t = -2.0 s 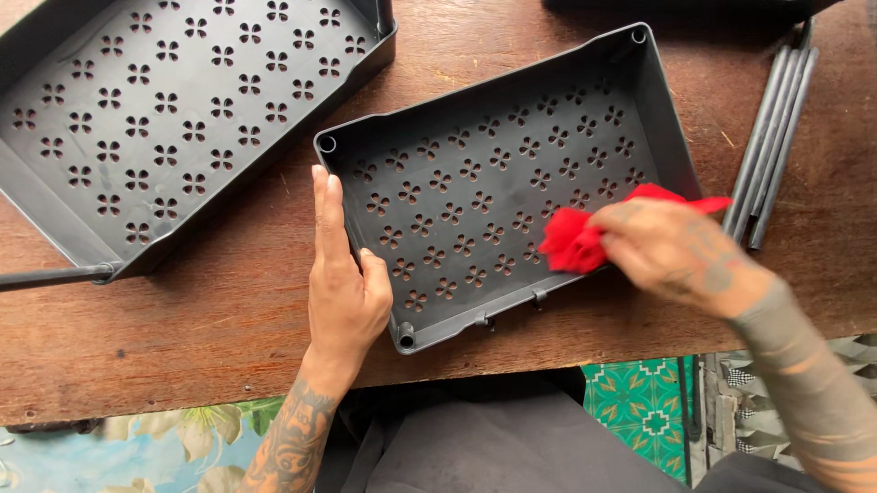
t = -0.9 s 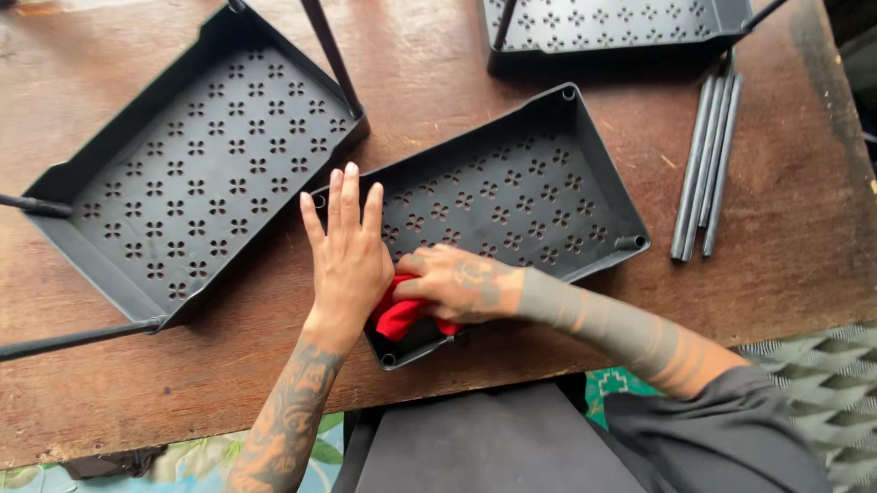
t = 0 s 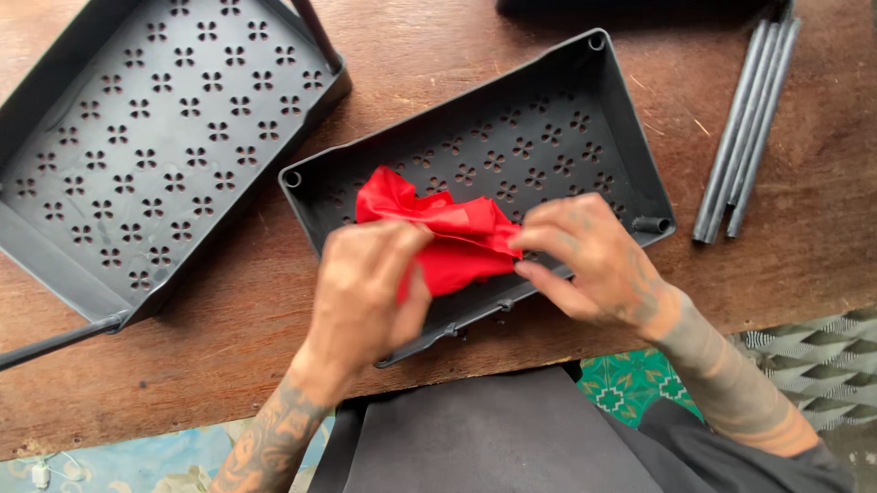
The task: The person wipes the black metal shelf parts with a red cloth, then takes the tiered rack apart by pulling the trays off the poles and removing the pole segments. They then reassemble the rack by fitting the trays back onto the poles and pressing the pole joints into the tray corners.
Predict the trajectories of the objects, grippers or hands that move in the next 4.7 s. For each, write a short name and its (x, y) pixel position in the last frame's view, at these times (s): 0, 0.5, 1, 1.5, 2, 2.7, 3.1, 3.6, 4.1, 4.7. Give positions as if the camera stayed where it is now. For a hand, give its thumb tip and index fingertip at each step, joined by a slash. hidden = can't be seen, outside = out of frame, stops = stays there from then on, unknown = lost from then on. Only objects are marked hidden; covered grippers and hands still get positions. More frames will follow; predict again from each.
black perforated shelf tray without poles: (477, 196) (477, 196) (472, 192) (469, 189) (464, 186) (457, 180) (472, 183) (479, 187) stops
left hand: (414, 272)/(421, 233) (481, 327)/(486, 317) (469, 329)/(476, 319) (458, 325)/(474, 307) (457, 323)/(465, 310) (459, 326)/(471, 307) (445, 333)/(450, 298) (373, 337)/(372, 324) (372, 341)/(370, 333) (371, 340)/(369, 331)
right hand: (514, 275)/(506, 243) (506, 313)/(503, 296) (549, 289)/(550, 278) (587, 272)/(586, 256) (599, 267)/(599, 254) (593, 271)/(592, 261) (555, 284)/(558, 265) (441, 326)/(431, 308) (439, 317)/(424, 309) (426, 328)/(420, 310)

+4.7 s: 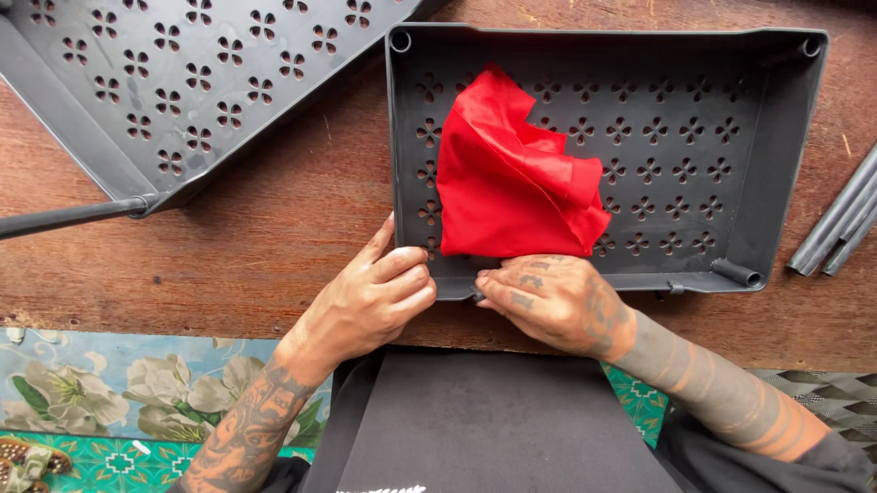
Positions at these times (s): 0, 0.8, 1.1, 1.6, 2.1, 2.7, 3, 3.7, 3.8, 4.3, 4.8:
red cloth: (514, 175) (514, 175) (514, 175) (559, 186) (503, 207) (533, 158) (609, 166) (522, 255) (562, 253) (561, 255) (572, 225)
black perforated shelf tray without poles: (599, 164) (581, 165) (584, 166) (600, 193) (621, 202) (634, 192) (636, 183) (629, 184) (632, 176) (623, 178) (602, 184)
left hand: (421, 301)/(421, 290) (416, 305)/(416, 295) (392, 197)/(402, 160) (450, 110)/(467, 51) (486, 105)/(483, 30) (473, 92)/(486, 35) (470, 96)/(488, 35) (442, 107)/(486, 35) (441, 108)/(486, 34) (422, 106)/(431, 13) (412, 125)/(398, 29)
right hand: (487, 303)/(488, 283) (471, 306)/(465, 284) (468, 248)/(459, 180) (560, 144)/(553, 93) (494, 224)/(474, 163) (466, 211)/(487, 125) (611, 221)/(557, 190) (524, 292)/(481, 283) (574, 294)/(532, 282) (539, 287)/(520, 261) (594, 244)/(557, 216)

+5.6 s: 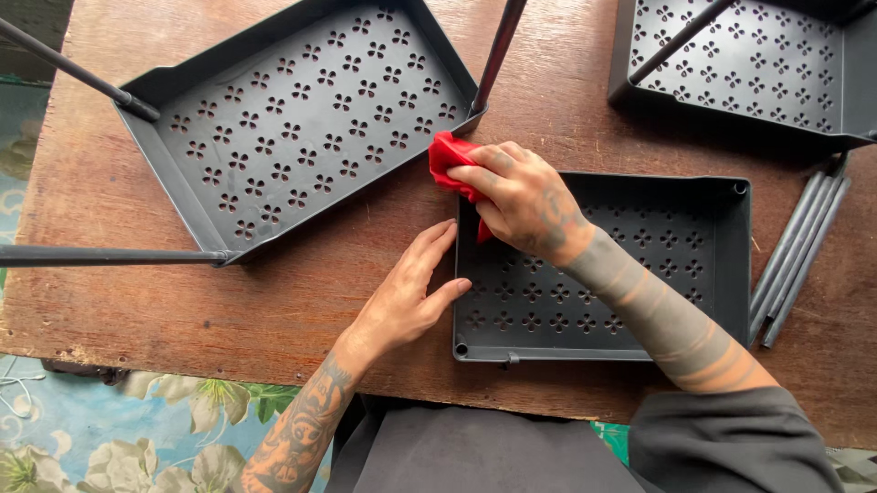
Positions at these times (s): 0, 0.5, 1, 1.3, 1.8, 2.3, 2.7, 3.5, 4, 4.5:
red cloth: (459, 171) (453, 215) (480, 340) (570, 351) (625, 348) (627, 350) (772, 355) (766, 203) (738, 179) (559, 176)
black perforated shelf tray without poles: (600, 268) (607, 279) (607, 279) (600, 274) (610, 261) (600, 265) (601, 258) (594, 284) (593, 293) (601, 284)
left hand: (464, 286)/(452, 228) (399, 272)/(424, 233) (466, 252)/(450, 192) (462, 258)/(469, 205) (518, 340)/(529, 323) (504, 317)/(495, 313) (579, 324)/(599, 257) (578, 333)/(601, 260) (541, 271)/(548, 215) (461, 235)/(459, 160)
right hand: (477, 203)/(453, 180) (475, 255)/(449, 231) (494, 406)/(473, 394) (590, 391)/(559, 380) (598, 385)/(589, 361) (603, 400)/(591, 373) (754, 395)/(750, 360) (764, 233)/(765, 209) (721, 200)/(730, 184) (541, 202)/(542, 180)

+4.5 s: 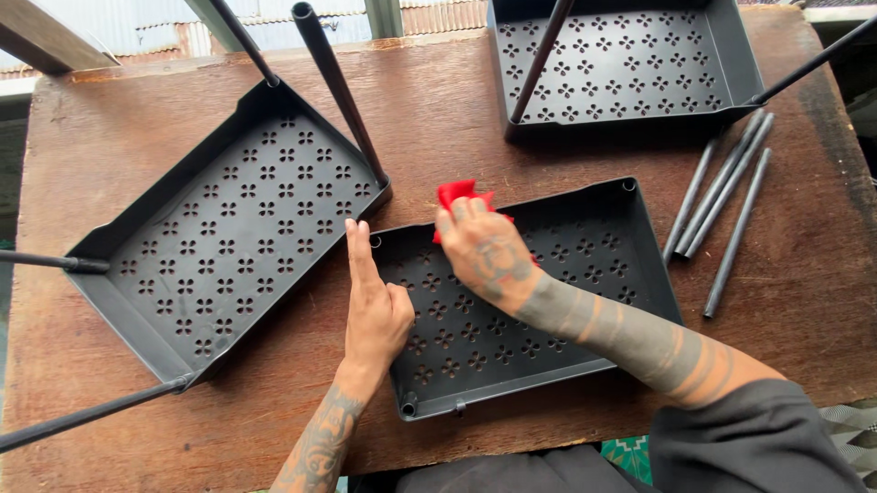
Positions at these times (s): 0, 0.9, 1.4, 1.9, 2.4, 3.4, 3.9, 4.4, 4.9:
red cloth: (463, 208) (410, 230) (510, 242) (514, 259) (576, 282) (455, 255) (530, 237) (445, 263) (685, 178)
black perforated shelf tray without poles: (521, 299) (527, 313) (534, 324) (541, 280) (528, 272) (538, 263) (539, 275) (546, 258) (539, 276)
left hand: (387, 285)/(360, 222) (390, 291)/(358, 236) (380, 294)/(369, 224) (355, 292)/(303, 246) (348, 266)/(328, 240) (354, 292)/(331, 266) (357, 300)/(339, 273) (362, 292)/(344, 267) (371, 292)/(352, 270)
right hand: (454, 236)/(449, 215) (435, 251)/(410, 222) (513, 240)/(519, 216) (524, 243)/(545, 226) (586, 253)/(587, 228) (465, 289)/(452, 232) (498, 290)/(526, 220) (467, 292)/(442, 269) (648, 209)/(648, 177)

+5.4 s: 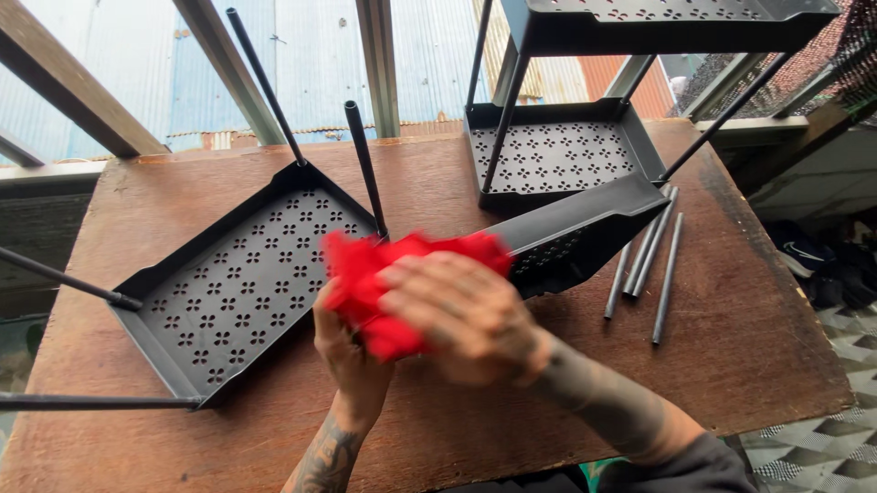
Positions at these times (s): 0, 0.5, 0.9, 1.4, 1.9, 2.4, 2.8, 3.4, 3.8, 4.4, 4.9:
red cloth: (397, 285) (569, 204) (375, 287) (661, 167) (645, 157) (603, 108) (472, 199) (457, 201) (551, 162) (393, 212) (540, 151)
black perforated shelf tray without poles: (504, 263) (506, 272) (517, 259) (489, 262) (485, 240) (513, 229) (502, 259) (497, 262) (484, 266) (503, 260) (488, 267)
left hand: (375, 307)/(356, 281) (383, 301)/(371, 272) (393, 310)/(383, 279) (363, 287)/(348, 259) (370, 286)/(343, 264) (425, 272)/(417, 225) (409, 256)/(389, 201) (430, 259)/(415, 218) (405, 254)/(387, 197) (428, 253)/(417, 215) (407, 256)/(387, 204)
right hand: (427, 311)/(397, 287) (564, 227)/(551, 198) (407, 320)/(378, 291) (673, 189)/(664, 177) (632, 167)/(653, 149) (604, 162)/(620, 118) (473, 240)/(450, 225) (480, 243)/(450, 211) (598, 159)/(548, 147) (450, 234)/(409, 218) (554, 174)/(514, 149)

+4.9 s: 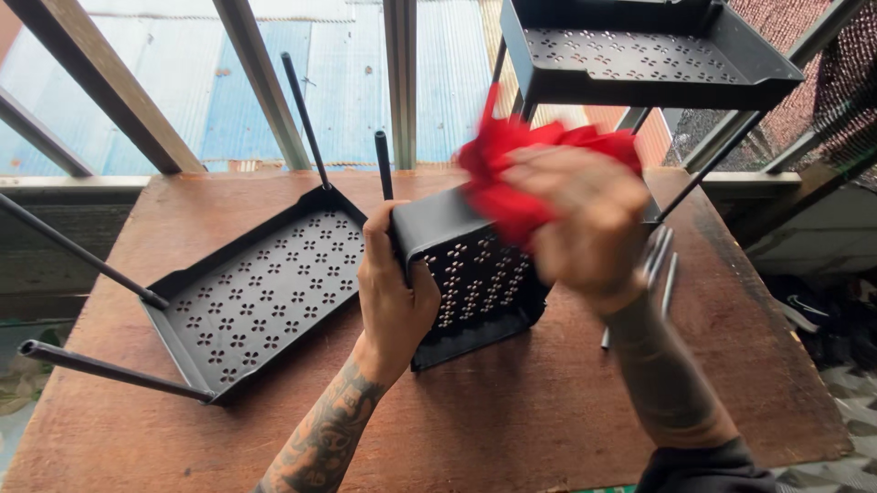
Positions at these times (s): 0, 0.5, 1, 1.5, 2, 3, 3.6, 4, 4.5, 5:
red cloth: (534, 171) (575, 157) (582, 132) (490, 148) (382, 275) (541, 246) (545, 222) (554, 222) (578, 234) (625, 198)
black perforated shelf tray without poles: (486, 274) (487, 270) (472, 259) (480, 260) (508, 271) (496, 281) (500, 274) (502, 276) (521, 260) (515, 266)
left hand: (414, 260)/(401, 211) (407, 257)/(398, 211) (395, 262)/(370, 227) (398, 284)/(385, 251) (420, 309)/(411, 275) (395, 293)/(391, 270) (397, 290)/(393, 268) (400, 287)/(394, 259) (537, 276)/(544, 193) (539, 248)/(544, 204)
right hand: (546, 191)/(512, 168) (610, 184)/(583, 154) (579, 167)/(591, 109) (483, 193)/(503, 140) (406, 302)/(380, 270) (563, 278)/(549, 232) (559, 256)/(528, 212) (574, 245)/(548, 207) (605, 261)/(582, 215) (648, 215)/(633, 185)

